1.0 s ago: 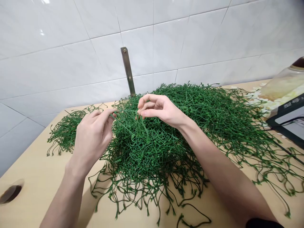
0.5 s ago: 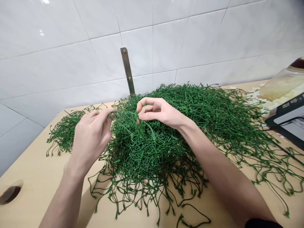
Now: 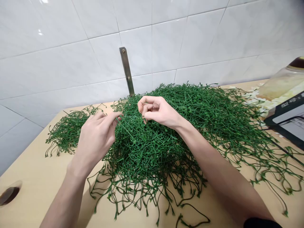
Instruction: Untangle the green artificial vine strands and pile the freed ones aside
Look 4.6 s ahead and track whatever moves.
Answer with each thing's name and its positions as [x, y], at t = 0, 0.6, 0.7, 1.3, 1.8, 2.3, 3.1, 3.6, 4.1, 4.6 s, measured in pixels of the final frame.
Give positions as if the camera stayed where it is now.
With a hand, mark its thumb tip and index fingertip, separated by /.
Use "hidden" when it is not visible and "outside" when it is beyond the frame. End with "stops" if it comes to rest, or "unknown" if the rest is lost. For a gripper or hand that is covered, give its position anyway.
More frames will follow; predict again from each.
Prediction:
left hand: [115, 121]/[122, 115] [111, 117]/[116, 113] [111, 117]/[117, 113] [113, 119]/[119, 114] [113, 119]/[118, 114] [116, 121]/[122, 117] [114, 120]/[119, 114] [118, 122]/[122, 116] [119, 122]/[125, 118] [118, 123]/[124, 118]
right hand: [145, 117]/[140, 113] [139, 115]/[137, 108] [137, 116]/[136, 108] [140, 116]/[139, 106] [139, 115]/[135, 108] [147, 115]/[133, 115] [139, 116]/[134, 116] [136, 113]/[136, 107] [140, 115]/[137, 112] [140, 116]/[136, 115]

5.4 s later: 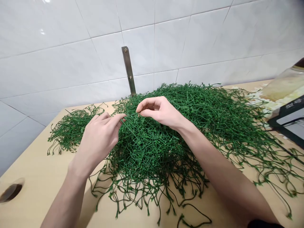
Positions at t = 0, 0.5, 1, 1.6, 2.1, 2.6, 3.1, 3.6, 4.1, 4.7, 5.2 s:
left hand: [119, 122]/[125, 117] [120, 123]/[127, 118] [116, 121]/[124, 115] [115, 119]/[120, 114] [117, 119]/[122, 115] [117, 120]/[122, 116] [118, 120]/[123, 115] [120, 121]/[125, 117] [123, 124]/[129, 119] [127, 125]/[128, 120] [122, 126]/[129, 122]
right hand: [141, 115]/[137, 113] [142, 119]/[139, 117] [150, 114]/[134, 115] [137, 117]/[132, 104] [138, 124]/[129, 115] [137, 114]/[133, 109] [139, 113]/[137, 113] [139, 117]/[134, 116] [142, 118]/[138, 119] [142, 117]/[136, 118] [144, 116]/[141, 117]

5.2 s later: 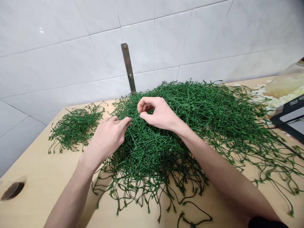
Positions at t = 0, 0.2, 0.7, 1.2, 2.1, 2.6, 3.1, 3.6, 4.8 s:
right hand: [143, 114]/[140, 115] [148, 114]/[139, 115] [141, 116]/[131, 116] [138, 117]/[132, 118] [137, 120]/[134, 117] [137, 122]/[135, 119] [138, 126]/[137, 116] [139, 128]/[137, 121] [144, 123]/[141, 124]

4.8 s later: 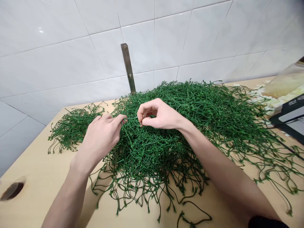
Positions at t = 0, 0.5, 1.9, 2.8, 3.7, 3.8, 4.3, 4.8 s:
left hand: [118, 123]/[123, 119] [118, 122]/[122, 119] [119, 120]/[121, 119] [123, 123]/[130, 118] [122, 127]/[133, 119] [122, 126]/[132, 118] [122, 125]/[132, 115] [123, 125]/[134, 117]
right hand: [144, 122]/[141, 124] [146, 116]/[136, 117] [150, 113]/[135, 111] [136, 116]/[135, 115] [135, 117]/[134, 112] [135, 117]/[134, 113] [135, 117]/[134, 114] [142, 118]/[136, 117]

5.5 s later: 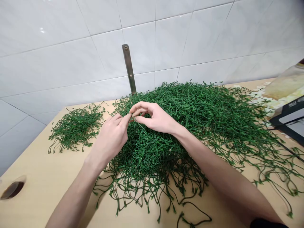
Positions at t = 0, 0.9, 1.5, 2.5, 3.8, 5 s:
green artificial vine strand: [133, 117] [134, 117] [130, 115] [133, 119] [133, 119] [139, 115]
left hand: [124, 123]/[131, 116] [129, 123]/[133, 122] [121, 119]/[126, 117] [120, 128]/[132, 125] [132, 119]/[129, 120] [134, 123]/[133, 122]
right hand: [137, 119]/[131, 115] [141, 118]/[133, 113] [138, 111]/[135, 111] [132, 120]/[132, 118] [134, 123]/[138, 113] [137, 125]/[123, 105]

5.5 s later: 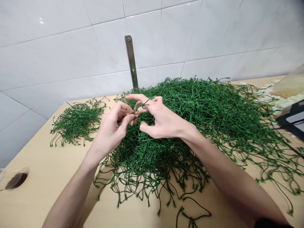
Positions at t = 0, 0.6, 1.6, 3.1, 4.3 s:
green artificial vine strand: [138, 108] [138, 111] [139, 112] [124, 105] [137, 79]
left hand: [134, 117]/[132, 118] [136, 117]/[133, 116] [134, 116]/[134, 119] [121, 105]/[121, 102] [126, 114]/[127, 108]
right hand: [141, 122]/[124, 103] [139, 120]/[125, 109] [142, 118]/[130, 113] [140, 120]/[126, 105] [147, 92]/[139, 96]

